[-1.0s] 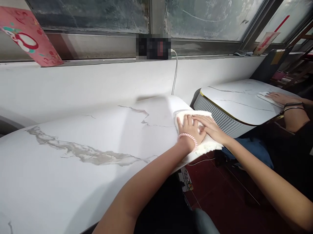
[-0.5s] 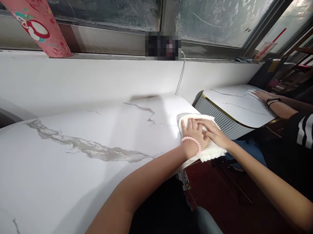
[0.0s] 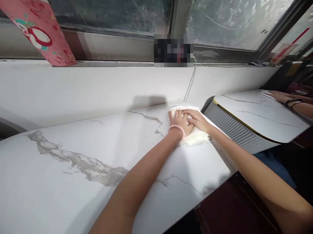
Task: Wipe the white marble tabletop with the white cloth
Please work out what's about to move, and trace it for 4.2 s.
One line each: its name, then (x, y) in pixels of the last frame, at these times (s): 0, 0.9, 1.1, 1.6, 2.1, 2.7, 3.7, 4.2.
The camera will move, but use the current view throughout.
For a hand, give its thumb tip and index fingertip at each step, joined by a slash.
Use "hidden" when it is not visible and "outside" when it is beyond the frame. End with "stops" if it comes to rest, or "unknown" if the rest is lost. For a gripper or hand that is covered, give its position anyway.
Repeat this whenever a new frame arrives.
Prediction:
white cloth: (190, 125) (168, 116) (170, 122) (183, 157) (181, 176) (151, 130) (141, 123) (146, 157)
left hand: (191, 121)/(186, 114) (171, 111)/(167, 106) (173, 119)/(168, 112) (183, 151)/(175, 136) (182, 168)/(174, 148) (152, 125)/(151, 117) (140, 119)/(140, 112) (148, 151)/(146, 137)
right hand: (188, 120)/(181, 114) (168, 111)/(162, 106) (169, 117)/(163, 112) (181, 149)/(171, 139) (177, 167)/(166, 153) (150, 122)/(144, 118) (139, 117)/(134, 113) (147, 150)/(139, 139)

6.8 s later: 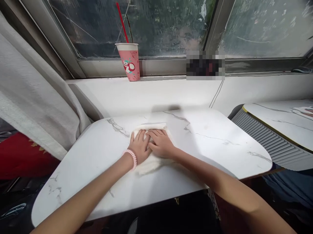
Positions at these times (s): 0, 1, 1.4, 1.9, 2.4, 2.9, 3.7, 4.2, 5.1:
white cloth: (151, 148) (135, 154) (134, 131) (129, 123) (116, 128) (105, 182) (91, 155) (106, 128) (81, 202)
left hand: (151, 145)/(149, 135) (131, 149)/(132, 139) (132, 125)/(136, 120) (128, 117)/(132, 114) (113, 123)/(118, 119) (99, 178)/(106, 157) unknown
right hand: (150, 141)/(145, 135) (132, 146)/(127, 140) (133, 123)/(130, 119) (126, 114)/(126, 113) (110, 120)/(112, 117) (92, 180)/(94, 160) (77, 150)/(78, 144) (99, 123)/(98, 121) (56, 209)/(57, 193)

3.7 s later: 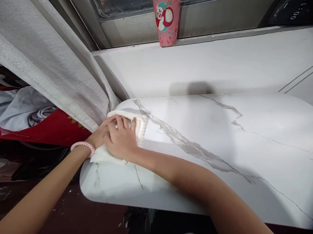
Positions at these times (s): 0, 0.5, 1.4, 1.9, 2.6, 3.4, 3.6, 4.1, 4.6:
white cloth: (120, 137) (132, 109) (114, 184) (130, 166) (152, 106) (152, 157) (160, 183) (176, 155) (173, 109)
right hand: (107, 132)/(108, 125) (126, 104)/(124, 101) (93, 192)/(94, 174) (117, 169)/(113, 154) (146, 99)/(142, 95) (144, 155)/(139, 141) (153, 186)/(144, 165) (172, 151)/(164, 137) (171, 103)/(165, 98)

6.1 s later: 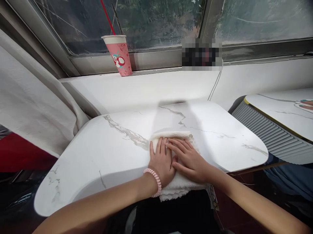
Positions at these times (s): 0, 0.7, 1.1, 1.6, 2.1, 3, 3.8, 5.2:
white cloth: (175, 164) (166, 123) (167, 113) (168, 115) (184, 143) (185, 130) (185, 111) (235, 145)
left hand: (173, 155)/(171, 141) (165, 118)/(164, 113) (165, 108)/(164, 104) (168, 108)/(167, 105) (185, 135)/(180, 125) (187, 126)/(184, 117) (185, 105)/(183, 103) (241, 141)/(229, 129)
right hand: (171, 163)/(163, 144) (163, 118)/(158, 113) (162, 107)/(160, 102) (165, 110)/(163, 104) (181, 145)/(176, 127) (183, 125)/(177, 117) (183, 103)/(180, 101) (234, 136)/(225, 128)

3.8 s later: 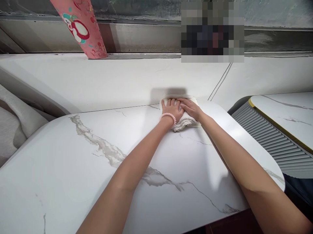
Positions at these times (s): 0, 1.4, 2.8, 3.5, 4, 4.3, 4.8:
white cloth: (182, 113) (245, 167) (207, 111) (249, 156) (252, 168) (233, 144) (207, 113)
left hand: (183, 106)/(180, 102) (254, 164)/(237, 143) (211, 105)/(205, 101) (256, 151)/(242, 134) (262, 161)/(247, 142) (243, 140)/(233, 127) (210, 108)/(206, 104)
right hand: (180, 104)/(176, 100) (247, 157)/(232, 143) (209, 104)/(201, 100) (254, 147)/(239, 134) (260, 156)/(243, 140) (240, 136)/(228, 127) (207, 105)/(201, 102)

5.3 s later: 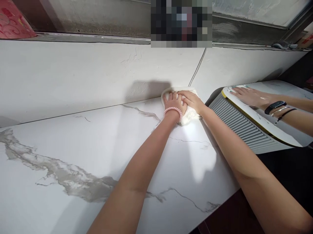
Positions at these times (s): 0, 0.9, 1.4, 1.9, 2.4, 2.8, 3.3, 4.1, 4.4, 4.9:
white cloth: (182, 105) (207, 168) (180, 167) (160, 119) (156, 112) (148, 126) (157, 181) (129, 142) (126, 126) (123, 117)
left hand: (184, 101)/(181, 96) (209, 164)/(198, 142) (183, 161)/(178, 140) (160, 113)/(159, 105) (153, 104)/(154, 99) (148, 121)/(146, 111) (159, 172)/(156, 151) (127, 138)/(131, 124) (124, 122)/(127, 111) (117, 112)/(120, 104)
right hand: (181, 97)/(176, 94) (206, 163)/(194, 145) (177, 158)/(171, 143) (159, 110)/(154, 105) (152, 102)/(148, 97) (146, 118)/(140, 111) (154, 172)/(147, 155) (125, 135)/(122, 125) (122, 119)/(119, 111) (116, 109)/(114, 104)

